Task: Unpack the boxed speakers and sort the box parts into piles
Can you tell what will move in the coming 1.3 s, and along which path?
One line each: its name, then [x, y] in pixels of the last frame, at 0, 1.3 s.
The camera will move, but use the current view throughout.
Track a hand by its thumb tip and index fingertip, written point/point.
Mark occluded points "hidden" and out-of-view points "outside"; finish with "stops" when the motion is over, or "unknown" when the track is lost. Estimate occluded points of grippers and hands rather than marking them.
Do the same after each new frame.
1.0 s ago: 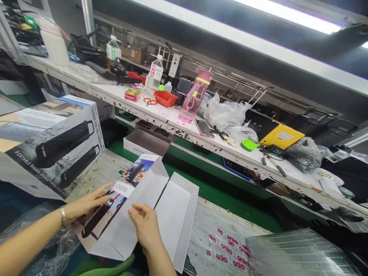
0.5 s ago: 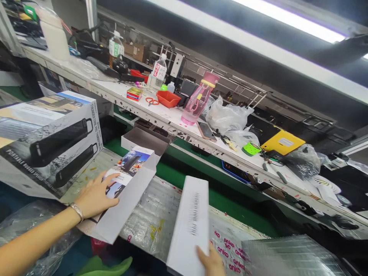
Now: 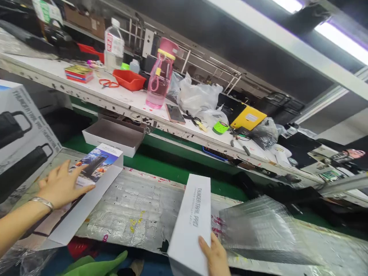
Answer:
white Thunder Trail Pro box tray: [191, 224] [227, 245]
clear plastic sheet: [262, 230] [320, 242]
left hand: [92, 179]/[87, 164] [315, 260]/[313, 259]
right hand: [195, 231]/[192, 220] [312, 261]/[311, 259]

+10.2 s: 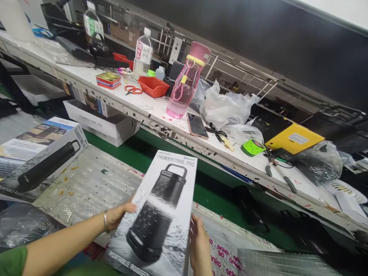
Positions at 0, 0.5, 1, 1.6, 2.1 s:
printed speaker box lid with jeep photo: [156, 213] [124, 204] [88, 193] hidden hidden
white Thunder Trail Pro box tray: hidden [174, 220] [217, 245] [224, 275] [224, 275]
clear plastic sheet: [282, 264] [282, 264] [282, 264] [282, 264] outside
right hand: [199, 216]/[189, 213] [178, 224]/[182, 215] [231, 254]/[230, 237] outside outside

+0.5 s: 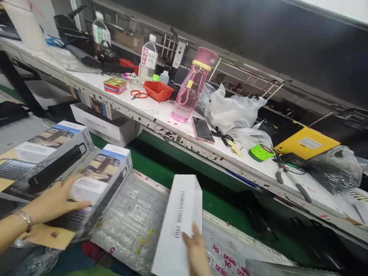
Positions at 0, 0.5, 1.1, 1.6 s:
printed speaker box lid with jeep photo: [129, 208] [94, 196] hidden hidden
white Thunder Trail Pro box tray: [179, 226] [225, 256] outside outside
clear plastic sheet: [287, 269] [287, 269] [287, 269] outside
right hand: [184, 230]/[187, 221] [241, 266]/[238, 247] outside outside

